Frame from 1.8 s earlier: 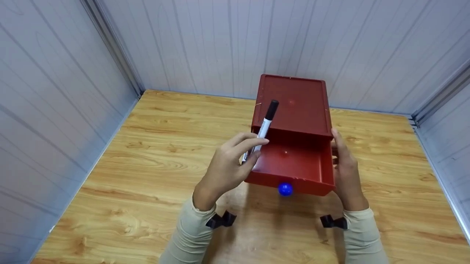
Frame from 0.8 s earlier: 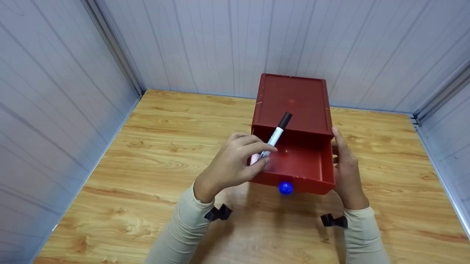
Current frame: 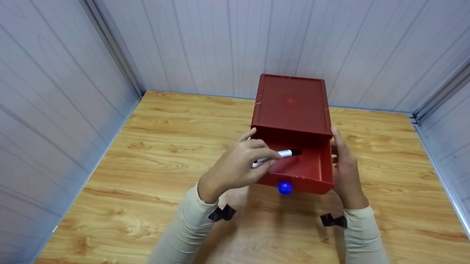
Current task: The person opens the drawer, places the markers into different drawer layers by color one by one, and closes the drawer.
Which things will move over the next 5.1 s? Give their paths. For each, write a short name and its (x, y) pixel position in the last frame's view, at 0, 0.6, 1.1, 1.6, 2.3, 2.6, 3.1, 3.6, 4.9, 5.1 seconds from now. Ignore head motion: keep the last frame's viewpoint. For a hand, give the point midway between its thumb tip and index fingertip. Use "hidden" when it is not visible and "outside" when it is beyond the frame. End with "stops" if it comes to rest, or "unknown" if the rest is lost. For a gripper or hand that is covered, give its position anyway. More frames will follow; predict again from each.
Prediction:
white marker with black cap: (278, 155) (279, 157) (281, 159) (296, 176) hidden hidden hidden hidden hidden hidden
left hand: (274, 159) (278, 162) (278, 161) (277, 159) (258, 145) (245, 138) (238, 143) (239, 148) (245, 161) (245, 163)

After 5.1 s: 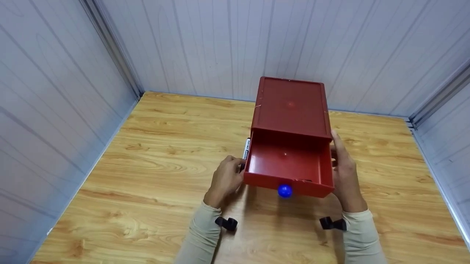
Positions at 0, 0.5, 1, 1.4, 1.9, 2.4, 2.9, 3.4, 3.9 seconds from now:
white marker with black cap: (245, 155) (246, 155) (245, 155) (243, 155) (243, 156) (242, 157) (240, 157) (235, 158) (233, 159)
left hand: (244, 165) (243, 168) (242, 168) (237, 168) (237, 168) (235, 169) (237, 166) (232, 169) (231, 167)

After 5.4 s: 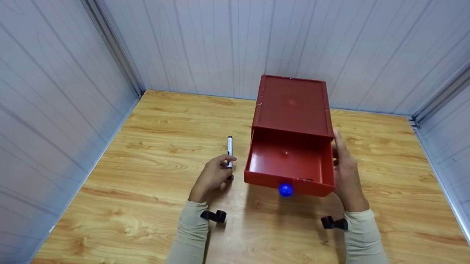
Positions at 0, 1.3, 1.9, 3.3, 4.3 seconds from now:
white marker with black cap: (230, 155) (228, 136) (232, 135) (239, 123) (267, 129)
left hand: (233, 163) (232, 150) (236, 149) (243, 141) (262, 145)

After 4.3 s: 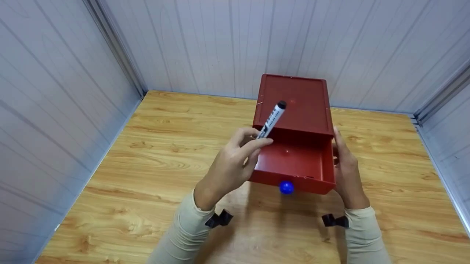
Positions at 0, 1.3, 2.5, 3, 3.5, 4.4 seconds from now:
white marker with black cap: (267, 128) (290, 140) (277, 149) (286, 161) (291, 170) (291, 170)
left hand: (263, 143) (274, 156) (277, 156) (279, 154) (280, 157) (282, 168)

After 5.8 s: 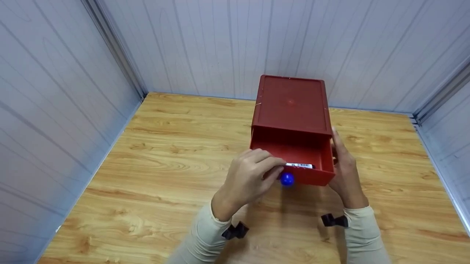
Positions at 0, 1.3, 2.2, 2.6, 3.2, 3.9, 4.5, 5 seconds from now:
red drawer with blue knob: (291, 158) (290, 149) (291, 145) (291, 146) (291, 145) (291, 144) (291, 141) (291, 140)
left hand: (281, 164) (281, 149) (280, 147) (279, 153) (288, 161) (289, 157) (287, 151) (287, 149)

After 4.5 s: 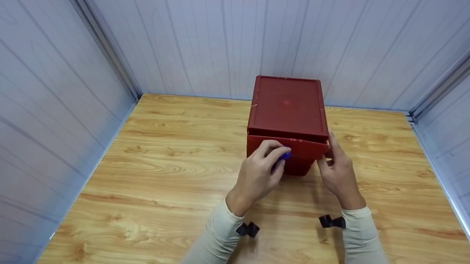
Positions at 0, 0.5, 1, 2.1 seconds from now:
left hand: (284, 153) (284, 152) (284, 150) (267, 148)

